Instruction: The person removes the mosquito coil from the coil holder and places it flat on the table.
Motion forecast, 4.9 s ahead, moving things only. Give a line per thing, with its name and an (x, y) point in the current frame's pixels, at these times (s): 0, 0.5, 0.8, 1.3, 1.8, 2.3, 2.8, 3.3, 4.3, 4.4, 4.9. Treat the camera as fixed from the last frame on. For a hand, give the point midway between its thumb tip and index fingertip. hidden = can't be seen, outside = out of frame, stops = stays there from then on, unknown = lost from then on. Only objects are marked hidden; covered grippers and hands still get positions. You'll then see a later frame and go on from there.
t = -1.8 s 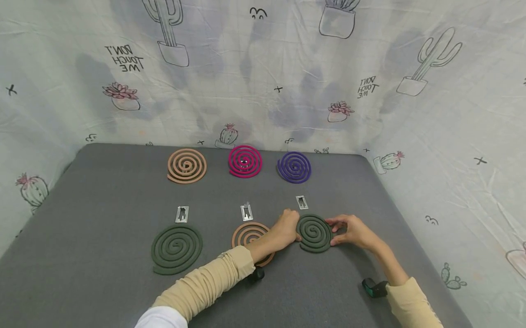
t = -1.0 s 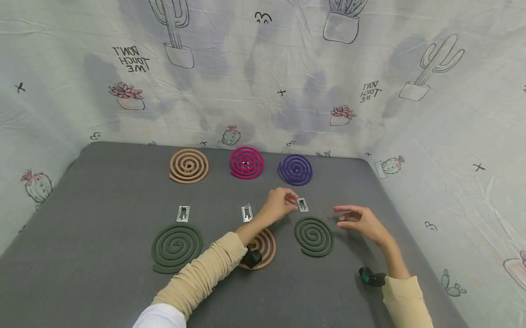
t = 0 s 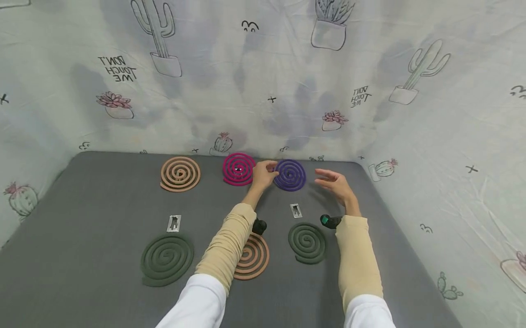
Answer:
purple mosquito coil: (290, 175) (290, 176) (289, 176) (290, 175) (290, 173) (291, 174) (292, 177) (292, 177) (299, 183) stops
left hand: (276, 167) (272, 174) (272, 174) (272, 175) (271, 173) (273, 171) (275, 173) (275, 175) (283, 182) (283, 182) (287, 184)
right hand: (314, 177) (302, 177) (302, 176) (303, 174) (305, 173) (306, 172) (307, 174) (305, 179) (312, 184) stops

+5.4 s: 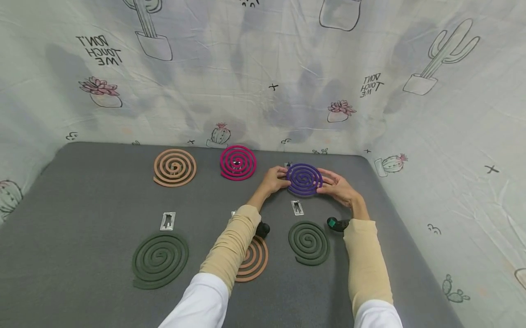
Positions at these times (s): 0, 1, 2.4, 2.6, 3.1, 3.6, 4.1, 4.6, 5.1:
purple mosquito coil: (303, 179) (294, 183) (291, 183) stops
left hand: (288, 178) (280, 181) (275, 186) (275, 185) (274, 183) (275, 181) (272, 168) (240, 157) (223, 158)
right hand: (317, 181) (306, 184) (302, 184) (302, 184) (303, 184) (305, 181) (309, 174) (288, 167) (259, 167)

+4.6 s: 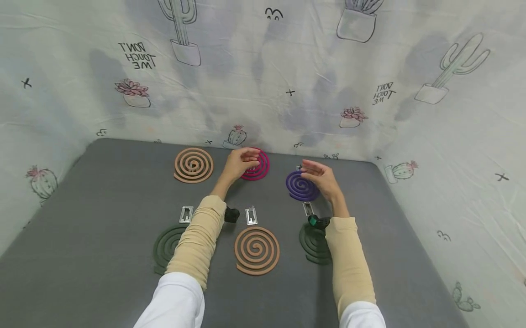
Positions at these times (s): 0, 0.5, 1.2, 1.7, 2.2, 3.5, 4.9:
pink mosquito coil: (253, 164) (253, 164) (252, 165) (252, 165) (253, 164) (255, 166) (251, 179)
left hand: (257, 157) (241, 158) (235, 160) (234, 164) (235, 163) (237, 165) (231, 180)
right hand: (301, 169) (274, 167) (267, 169) (264, 170) (264, 168) (268, 168) (264, 181)

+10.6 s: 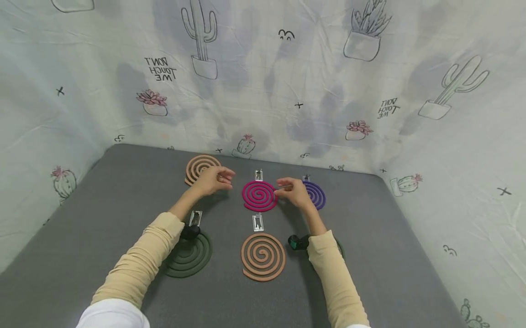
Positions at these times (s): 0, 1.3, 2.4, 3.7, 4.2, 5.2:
tan mosquito coil: (203, 171) (203, 172) (204, 168) (209, 175) (216, 174) (219, 172)
left hand: (228, 181) (182, 171) (183, 167) (188, 175) (196, 175) (200, 172)
right hand: (274, 188) (221, 175) (215, 173) (218, 176) (225, 175) (228, 173)

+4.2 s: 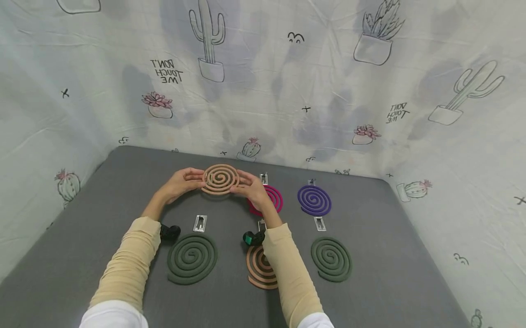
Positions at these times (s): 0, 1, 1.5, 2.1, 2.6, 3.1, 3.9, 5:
tan mosquito coil: (220, 179) (224, 176) (221, 179) (213, 185) (211, 185) (217, 182) (218, 182) (215, 185)

